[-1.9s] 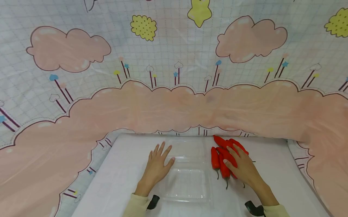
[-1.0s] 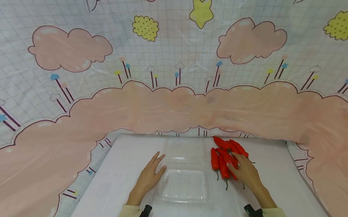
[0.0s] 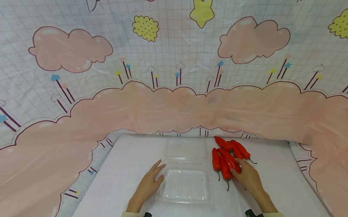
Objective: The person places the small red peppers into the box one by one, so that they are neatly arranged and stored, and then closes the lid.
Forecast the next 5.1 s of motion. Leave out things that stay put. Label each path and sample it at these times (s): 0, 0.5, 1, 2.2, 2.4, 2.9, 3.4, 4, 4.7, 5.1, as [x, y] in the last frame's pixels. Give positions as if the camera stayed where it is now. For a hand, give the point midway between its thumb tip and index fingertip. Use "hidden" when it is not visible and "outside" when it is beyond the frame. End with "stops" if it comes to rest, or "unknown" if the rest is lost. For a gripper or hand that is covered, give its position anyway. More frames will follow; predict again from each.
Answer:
small red pepper: [231, 161] [231, 162] [231, 161] [215, 165] [212, 166] [205, 168] [199, 170] [197, 173] [195, 175] [193, 175]
right hand: [230, 166] [230, 168] [230, 165] [212, 167] [209, 168] [202, 171] [196, 173] [194, 175] [192, 177] [191, 177]

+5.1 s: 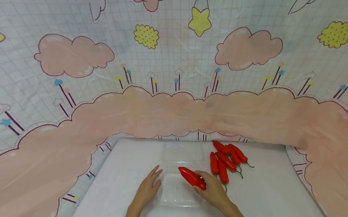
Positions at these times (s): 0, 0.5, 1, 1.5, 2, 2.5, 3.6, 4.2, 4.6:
small red pepper: [192, 178] [188, 180] [187, 181] [186, 181] [185, 182] [182, 184] [177, 193] [177, 197] [177, 197]
right hand: [190, 180] [187, 182] [186, 183] [185, 183] [184, 184] [181, 185] [176, 195] [176, 195] [180, 185]

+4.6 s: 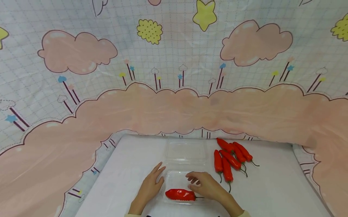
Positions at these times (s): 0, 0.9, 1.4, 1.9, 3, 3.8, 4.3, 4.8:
right hand: [183, 183] [196, 170] [205, 168] [214, 166] [222, 168] stops

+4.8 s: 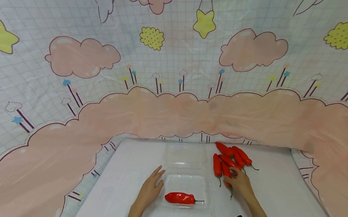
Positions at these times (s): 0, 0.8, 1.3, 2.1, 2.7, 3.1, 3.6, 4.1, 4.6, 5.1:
small red pepper: [227, 173] [226, 169] [222, 168] [216, 167] [204, 170] [200, 171] [192, 174] [189, 175] [185, 178] [181, 182]
right hand: [223, 173] [222, 169] [219, 168] [212, 168] [201, 172] [197, 173] [189, 176] [187, 178] [183, 181] [180, 184]

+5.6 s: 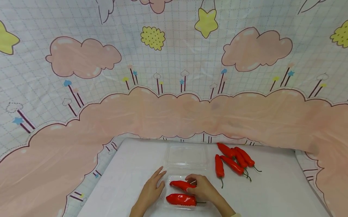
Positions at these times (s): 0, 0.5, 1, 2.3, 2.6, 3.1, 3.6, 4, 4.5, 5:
right hand: [182, 186] [182, 188] [182, 183] [198, 172] [203, 172] [212, 168] [220, 165] [225, 163] [229, 163] [230, 165]

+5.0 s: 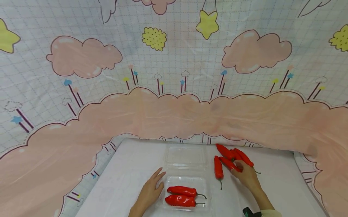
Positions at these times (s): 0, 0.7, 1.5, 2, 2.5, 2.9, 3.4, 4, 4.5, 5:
small red pepper: [231, 165] [229, 165] [231, 166] [231, 165] [228, 163] [223, 161] [219, 160] [215, 160] [213, 161] [210, 164]
right hand: [229, 166] [228, 169] [231, 169] [231, 168] [229, 167] [227, 165] [223, 164] [219, 164] [215, 165] [210, 168]

